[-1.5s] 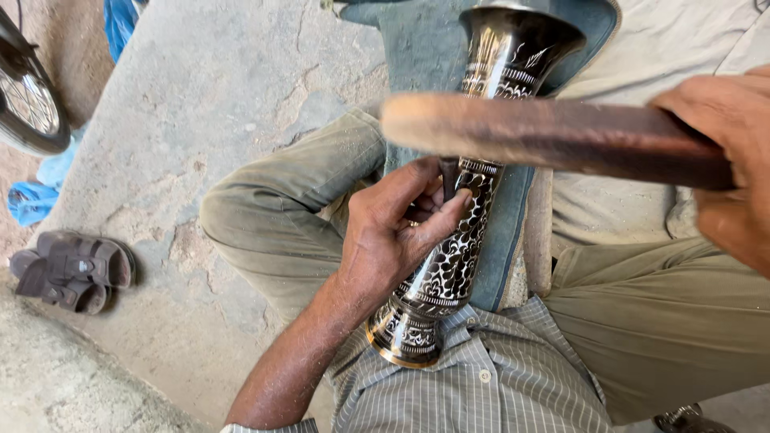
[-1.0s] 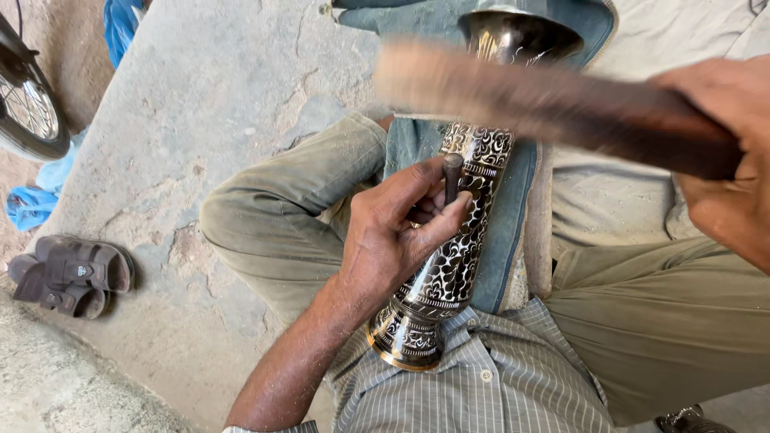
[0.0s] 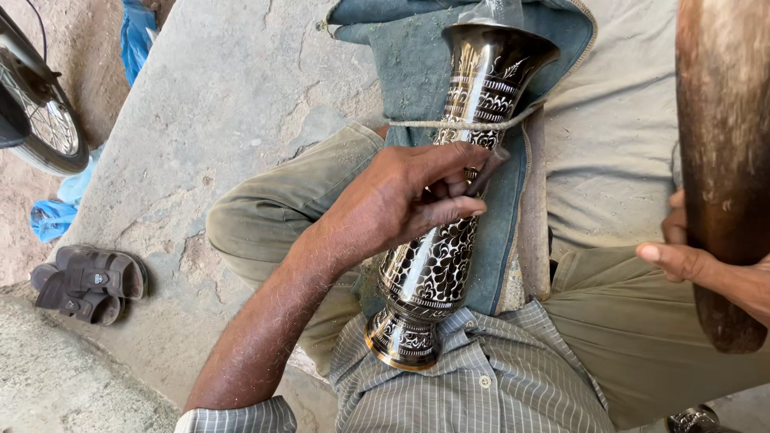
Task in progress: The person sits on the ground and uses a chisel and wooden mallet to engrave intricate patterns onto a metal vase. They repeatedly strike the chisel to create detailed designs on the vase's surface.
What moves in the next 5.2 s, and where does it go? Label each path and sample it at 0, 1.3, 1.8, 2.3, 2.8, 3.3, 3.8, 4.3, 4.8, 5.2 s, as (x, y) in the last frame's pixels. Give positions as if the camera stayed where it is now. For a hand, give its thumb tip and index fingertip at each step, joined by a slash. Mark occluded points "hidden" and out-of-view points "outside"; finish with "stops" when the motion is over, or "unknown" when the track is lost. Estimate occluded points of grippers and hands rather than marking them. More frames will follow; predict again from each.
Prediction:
wooden mallet stick: (725, 162) (652, 56) (598, 86) (605, 82) (592, 94) (596, 94) (618, 105) (737, 36) (610, 138) (738, 66)
small metal chisel: (484, 174) (449, 166) (454, 169) (454, 167) (452, 166) (453, 166) (448, 171) (462, 167) (464, 172) (464, 164)
left hand: (475, 217)/(485, 163) (457, 213)/(449, 154) (459, 211)/(451, 149) (459, 208)/(451, 145) (458, 207)/(450, 146) (455, 208)/(447, 152) (452, 205)/(442, 152) (457, 210)/(464, 157) (463, 208)/(468, 155) (462, 203)/(466, 143)
right hand: (662, 252)/(682, 234) (691, 146)/(689, 134) (689, 155)/(655, 128) (687, 155)/(658, 123) (688, 166)/(656, 131) (692, 150)/(666, 129) (708, 153)/(714, 149) (725, 162)/(740, 155) (702, 179)/(696, 150) (685, 171)/(663, 127)

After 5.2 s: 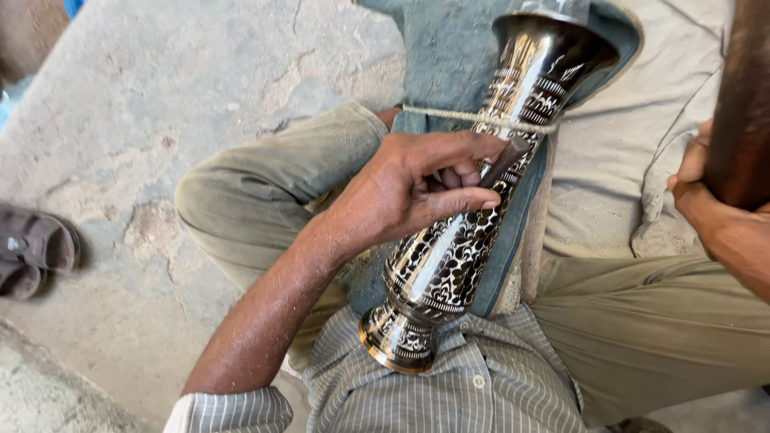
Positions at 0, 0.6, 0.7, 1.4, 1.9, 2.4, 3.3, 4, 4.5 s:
wooden mallet stick: (746, 108) (599, 128) (747, 89) outside (767, 257) (658, 216) (659, 60) (664, 78) (643, 106)
small metal chisel: (500, 166) (496, 166) (499, 161) (497, 163) (520, 168) (527, 186) (471, 139) (481, 135) (486, 134)
left hand: (492, 206)/(507, 145) (490, 205)/(505, 146) (491, 202)/(506, 142) (488, 203)/(505, 143) (503, 208)/(529, 152) (506, 213)/(538, 174) (483, 176)/(475, 121) (484, 170)/(481, 118) (487, 170)/(487, 122)
right hand: (681, 197)/(668, 154) (678, 187)/(671, 154) (685, 177)/(680, 144) (695, 160)/(698, 153) (697, 203)/(729, 226) (681, 260)/(705, 271) (682, 102)/(717, 122) (683, 124)/(716, 139) (675, 124)/(708, 137)

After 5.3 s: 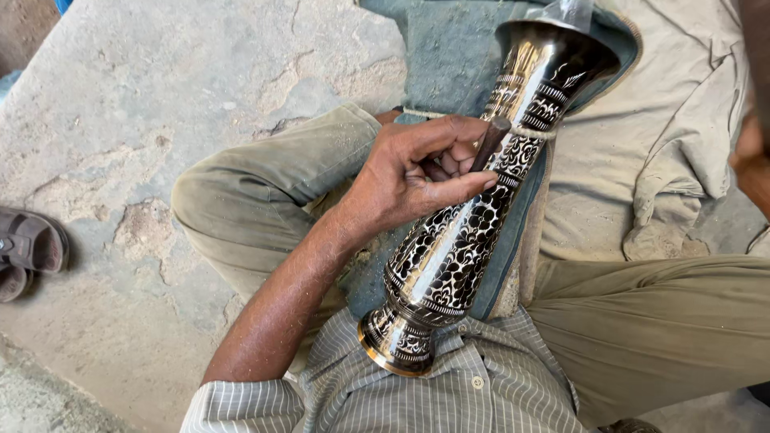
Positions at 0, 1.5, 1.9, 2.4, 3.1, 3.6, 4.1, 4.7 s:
wooden mallet stick: (758, 60) (715, 86) hidden hidden (672, 81) (588, 112) (631, 80) (645, 282)
small metal chisel: (488, 147) (505, 152) (503, 163) (490, 172) (468, 167) (467, 182) (458, 176) (544, 251)
left hand: (486, 183)/(494, 131) (503, 192)/(512, 135) (502, 203)/(511, 144) (488, 212)/(499, 160) (480, 203)/(471, 167) (480, 216)/(467, 175) (475, 208)/(457, 172) (513, 267)/(557, 236)
right hand: (662, 152)/(690, 160) (676, 169)/(698, 166) (678, 195)/(697, 192) (667, 193)/(685, 185) (659, 165)/(677, 150) (654, 148)/(670, 129) (657, 125)/(674, 105) (565, 334)/(588, 318)

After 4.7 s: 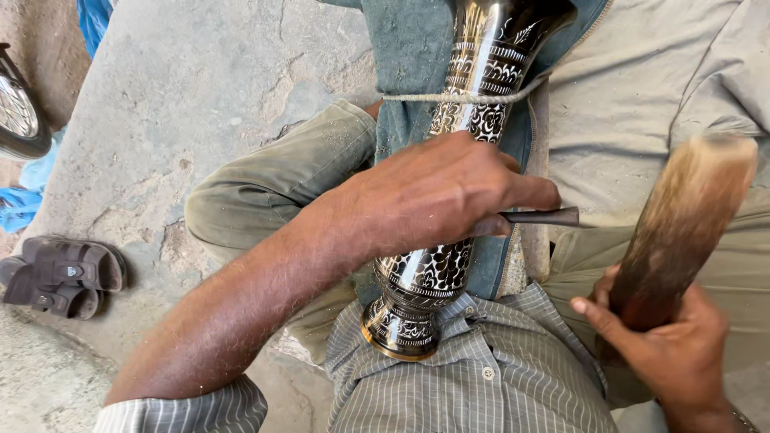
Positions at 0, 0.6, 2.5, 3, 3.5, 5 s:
wooden mallet stick: (676, 238) (617, 296) hidden hidden hidden (520, 182)
small metal chisel: (535, 216) (533, 230) (378, 229) (344, 220) (354, 197) (390, 193)
left hand: (503, 238)/(548, 198) (503, 250)/(563, 215) (400, 259)/(388, 232) (369, 238)/(355, 214) (378, 222)/(367, 194) (413, 222)/(404, 205)
right hand: (587, 305)/(612, 285) (587, 338)/(614, 324) unknown

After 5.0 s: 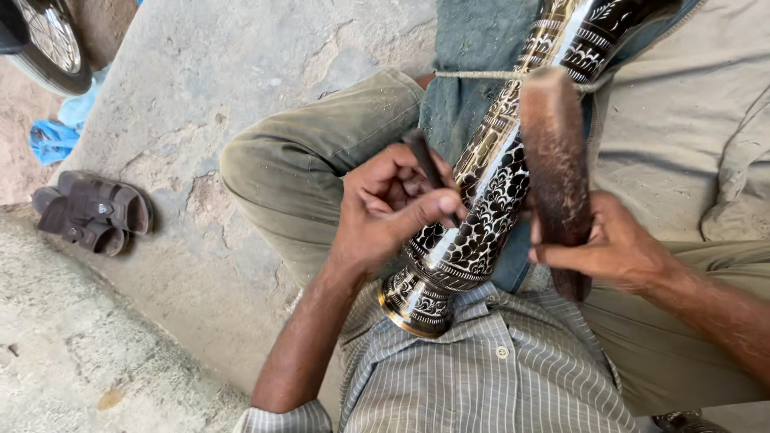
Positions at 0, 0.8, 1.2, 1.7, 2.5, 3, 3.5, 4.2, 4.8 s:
wooden mallet stick: (557, 180) (655, 300) (657, 304) (632, 308) (641, 227) (727, 222) (685, 209) (635, 193) (739, 253)
small metal chisel: (430, 168) (538, 231) (537, 236) (537, 242) (512, 201) (489, 198) (487, 190) (496, 196) (501, 194)
left hand: (448, 200)/(440, 183) (516, 257)/(565, 226) (512, 252)/(560, 226) (512, 255)/(556, 233) (505, 232)/(520, 186) (488, 227)/(487, 176) (486, 223)/(483, 171) (494, 226)/(497, 175) (492, 228)/(498, 178)
right hand: (538, 254)/(536, 233) (586, 351)/(608, 329) (583, 354)/(608, 327) (637, 329)/(611, 322) (638, 291)/(657, 272) (655, 224)/(671, 224) (676, 214)/(692, 208) (684, 220)/(697, 208) (683, 218)/(691, 199)

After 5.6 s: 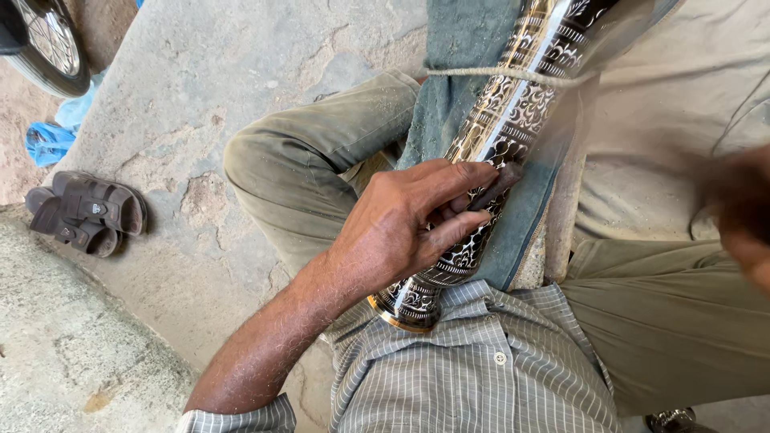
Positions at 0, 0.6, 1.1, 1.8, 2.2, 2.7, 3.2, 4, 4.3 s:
wooden mallet stick: (674, 162) (716, 197) (751, 139) (696, 123) (630, 136) (614, 108) (648, 105) (652, 64) (616, 68)
small metal chisel: (493, 190) (310, 182) (450, 129) (546, 144) (534, 138) (524, 127) (515, 126) (503, 121) (493, 123)
engraved black metal vase: (490, 159) (490, 159) (491, 164) (519, 160) stops
left hand: (485, 227)/(491, 175) (319, 187)/(303, 170) (469, 162)/(456, 124) (530, 172)/(545, 117) (526, 168)/(537, 114) (520, 161)/(524, 108) (514, 158)/(512, 106) (508, 153)/(504, 96) (501, 154)/(492, 100)
right hand: (691, 209)/(693, 182) (701, 160)/(726, 119) (709, 158)/(711, 127) (688, 201)/(699, 199) (691, 202)/(693, 184) (674, 181)/(681, 155) (695, 159)/(708, 126) (702, 145)/(701, 109) (724, 141)/(718, 99)

